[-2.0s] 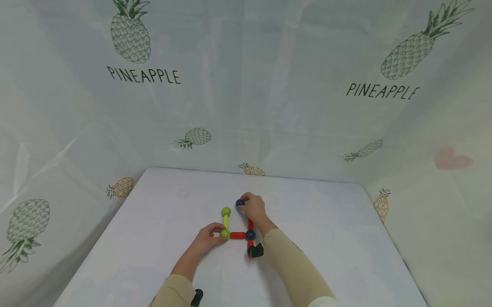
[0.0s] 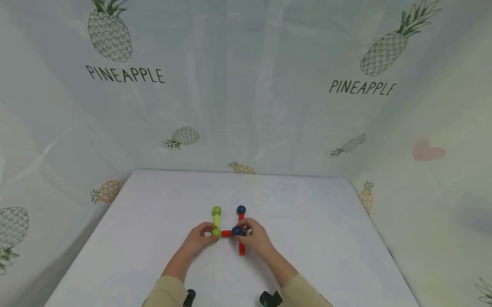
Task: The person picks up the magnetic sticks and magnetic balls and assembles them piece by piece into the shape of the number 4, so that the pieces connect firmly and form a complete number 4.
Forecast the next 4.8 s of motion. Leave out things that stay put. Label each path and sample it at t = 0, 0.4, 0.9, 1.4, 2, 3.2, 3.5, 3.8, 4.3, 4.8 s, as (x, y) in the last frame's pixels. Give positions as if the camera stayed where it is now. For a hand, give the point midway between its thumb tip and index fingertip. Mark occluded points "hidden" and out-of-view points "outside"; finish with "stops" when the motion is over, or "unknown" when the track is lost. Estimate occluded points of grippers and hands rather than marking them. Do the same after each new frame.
dark blue magnetic ball: (237, 231) (236, 237) (238, 246) (240, 252) (241, 260) stops
right hand: (236, 235) (235, 241) (237, 249) (238, 257) (239, 265) stops

